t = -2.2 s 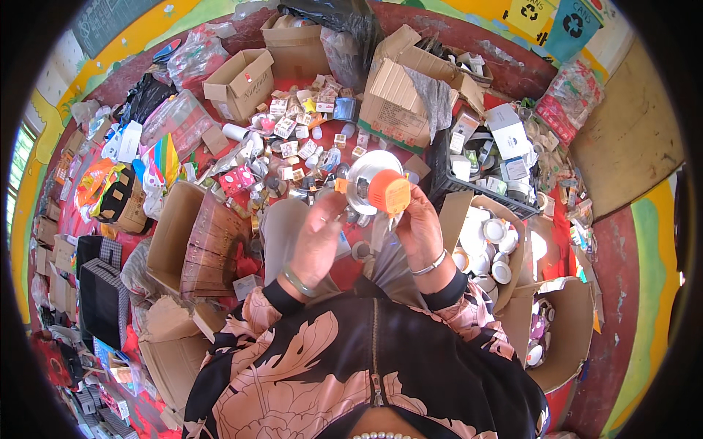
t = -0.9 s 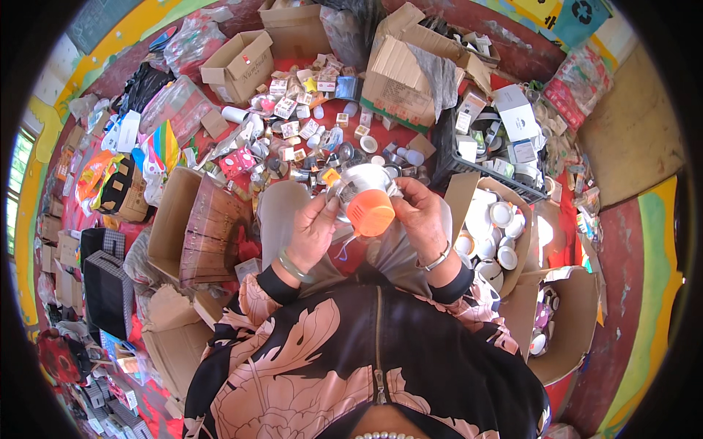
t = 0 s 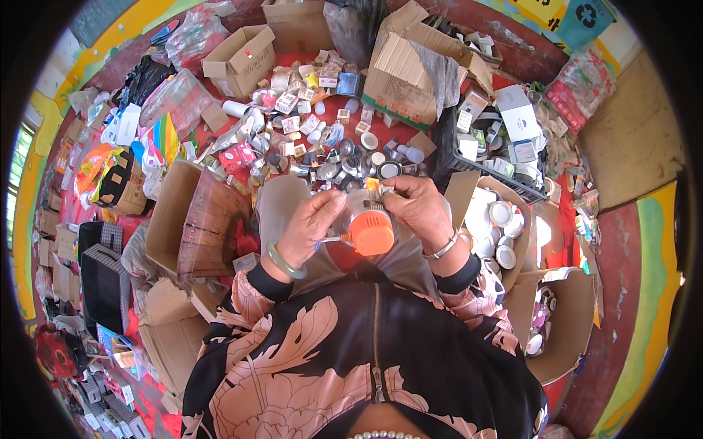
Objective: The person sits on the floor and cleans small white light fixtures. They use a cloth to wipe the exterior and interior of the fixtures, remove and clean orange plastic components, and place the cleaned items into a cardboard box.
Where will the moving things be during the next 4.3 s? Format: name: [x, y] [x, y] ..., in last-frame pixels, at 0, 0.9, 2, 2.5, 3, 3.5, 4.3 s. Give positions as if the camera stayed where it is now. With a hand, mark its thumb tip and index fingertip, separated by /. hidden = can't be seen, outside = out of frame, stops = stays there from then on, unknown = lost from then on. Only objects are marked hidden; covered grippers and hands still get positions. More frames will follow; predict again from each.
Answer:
silver downlight with orange back: [365, 219] [365, 205] [360, 229] [376, 187] [350, 190] [375, 237] [352, 195]
grey wiping cloth: [391, 200] [390, 233] [393, 213] [403, 217] [430, 191] [403, 223] [431, 186]
left hand: [342, 200]/[351, 208] [328, 188]/[343, 198] [334, 203]/[337, 218] [347, 209]/[360, 178] [345, 213]/[340, 181] [375, 268]/[378, 227] [352, 223]/[343, 177]
right hand: [380, 198]/[375, 190] [389, 215]/[381, 212] [388, 217]/[381, 223] [410, 185]/[398, 182] [440, 179]/[433, 174] [391, 222]/[387, 222] [439, 175]/[432, 167]

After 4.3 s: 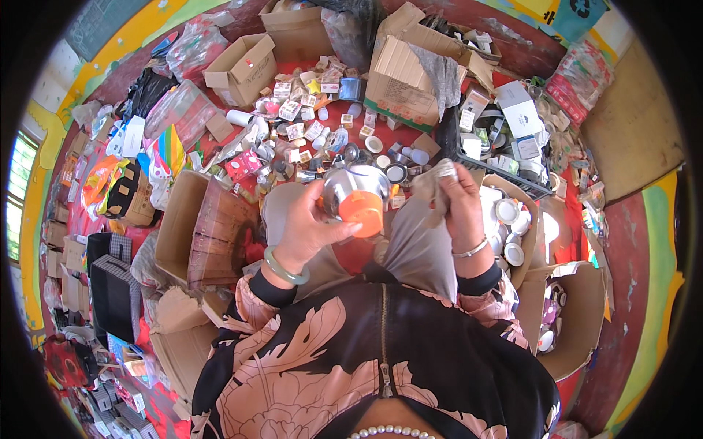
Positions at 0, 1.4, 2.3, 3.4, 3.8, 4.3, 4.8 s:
silver downlight with orange back: [357, 199] [367, 212] [358, 185] [363, 175] [358, 182] [335, 197] [348, 202]
grey wiping cloth: [434, 187] [395, 229] [386, 191] [395, 213] [381, 207] [441, 185] [358, 182]
left hand: [358, 226]/[347, 182] [372, 238]/[355, 196] [334, 188]/[344, 181] [329, 185]/[339, 175] [328, 176]/[356, 169] [311, 199]/[327, 182] [340, 193]/[346, 174]
right hand: [441, 175]/[434, 167] [386, 207]/[383, 189] [390, 176]/[383, 162] [395, 179]/[387, 182] [386, 207]/[382, 192] [450, 172]/[440, 160] [378, 201]/[369, 193]

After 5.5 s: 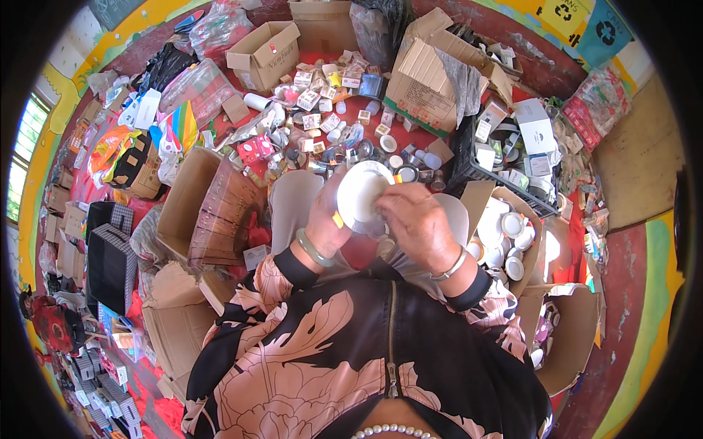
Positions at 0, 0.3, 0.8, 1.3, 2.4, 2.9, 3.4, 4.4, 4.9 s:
silver downlight with orange back: [366, 198] [370, 199] [367, 199] [367, 192] [365, 198] [370, 195] [374, 201] [371, 203] [348, 189]
grey wiping cloth: [384, 205] [366, 212] [373, 219] [344, 184] [382, 201] [360, 214] [383, 187] [377, 173] [414, 208]
left hand: [366, 196]/[361, 172] [375, 204]/[367, 176] [364, 197]/[364, 172] [342, 186]/[360, 171] [359, 192]/[360, 172] [360, 193]/[366, 175] [369, 202]/[362, 178] [350, 187]/[362, 174] [324, 179]/[345, 168]
right hand: [390, 212]/[383, 200] [379, 209]/[371, 199] [385, 215]/[379, 210] [366, 212]/[353, 203] [387, 207]/[380, 196] [379, 213]/[371, 202] [385, 195]/[377, 181] [381, 177]/[377, 163] [418, 214]/[411, 207]

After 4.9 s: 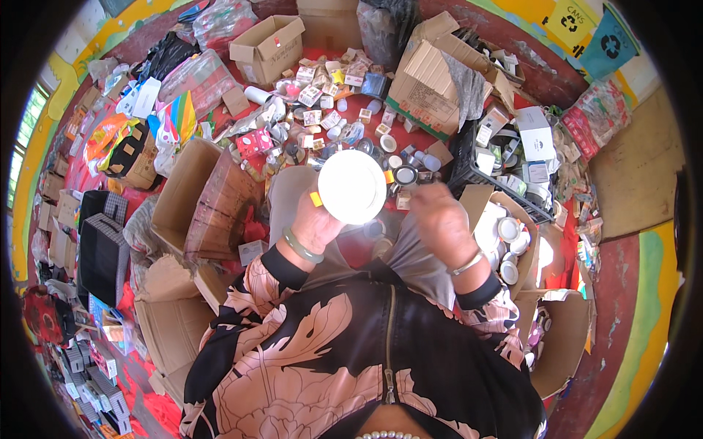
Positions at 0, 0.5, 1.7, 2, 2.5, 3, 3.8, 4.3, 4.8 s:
silver downlight with orange back: [351, 187] [366, 204] [362, 175] [365, 170] [353, 180] [372, 200] [377, 223] [521, 254] [497, 268]
grey wiping cloth: [417, 209] [383, 191] [392, 175] [344, 237] [434, 229] [412, 225] [414, 267] [503, 284] [480, 294]
left hand: [328, 176]/[348, 165] [358, 200]/[356, 174] [352, 173]/[348, 151] [370, 188]/[350, 154] [336, 166]/[359, 153] [362, 191]/[377, 173] [365, 193]/[384, 198] [330, 151]/[334, 163] [332, 161]/[335, 168]
right hand: [421, 215]/[415, 207] [388, 212]/[383, 205] [402, 191]/[397, 185] [363, 248]/[356, 245] [436, 201]/[432, 196] [410, 209]/[409, 207] [408, 232]/[403, 242] [522, 268]/[509, 275] [495, 279]/[485, 283]

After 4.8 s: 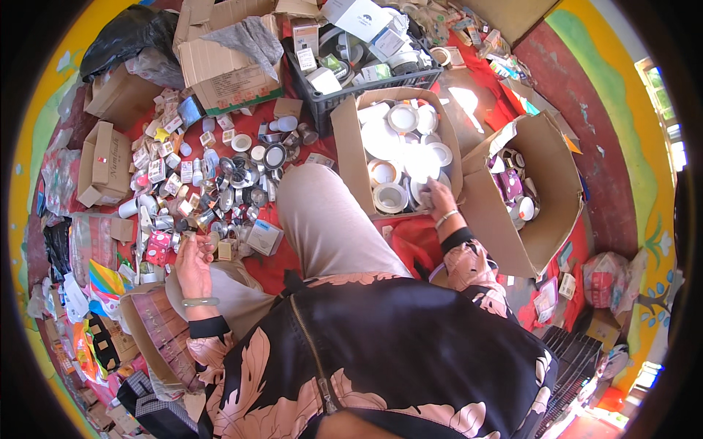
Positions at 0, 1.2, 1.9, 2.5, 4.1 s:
silver downlight with orange back: [421, 164] [387, 169] [380, 168] stops
grey wiping cloth: [425, 199] hidden hidden [299, 150] [241, 229]
left hand: [188, 240]/[196, 240] [198, 246]/[206, 247] [199, 253]/[207, 255] [151, 241]/[160, 239] [235, 208]/[230, 202]
right hand: [428, 174]/[421, 186] [393, 175]/[403, 186] [380, 185]/[382, 148] [272, 140]/[273, 132] [239, 221]/[238, 217]

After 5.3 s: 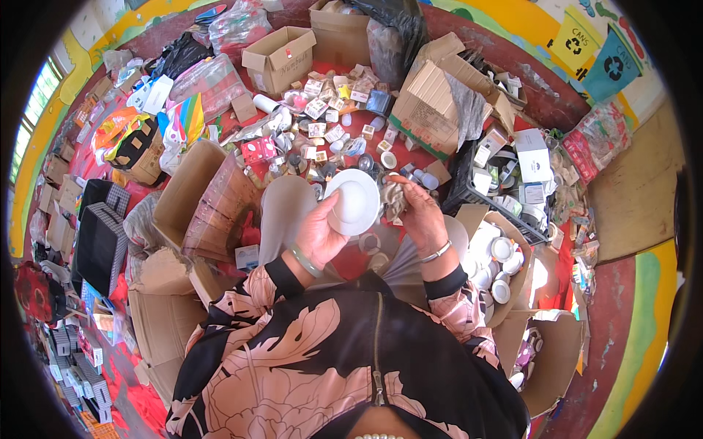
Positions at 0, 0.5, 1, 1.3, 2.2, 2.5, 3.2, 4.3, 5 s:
grey wiping cloth: [393, 201] [412, 221] [411, 215] [495, 263] hidden hidden hidden hidden hidden
white round downlight: [353, 202] [347, 196] [356, 198] [359, 204] [356, 214] [356, 216] [372, 215] [383, 198] [378, 197]
left hand: [334, 193]/[350, 186] [332, 187]/[347, 179] [342, 187]/[356, 180] [347, 194]/[357, 189] [350, 202]/[355, 197] [351, 205]/[357, 200] [367, 205]/[373, 200] [369, 181]/[385, 182] [350, 171]/[379, 178]
right hand: [407, 184]/[392, 179] [419, 201]/[414, 192] [422, 214]/[421, 203] [504, 260]/[503, 252] [437, 382]/[437, 380] [439, 380]/[439, 378] [448, 366]/[448, 364] [480, 337]/[480, 333] [463, 386]/[462, 383]

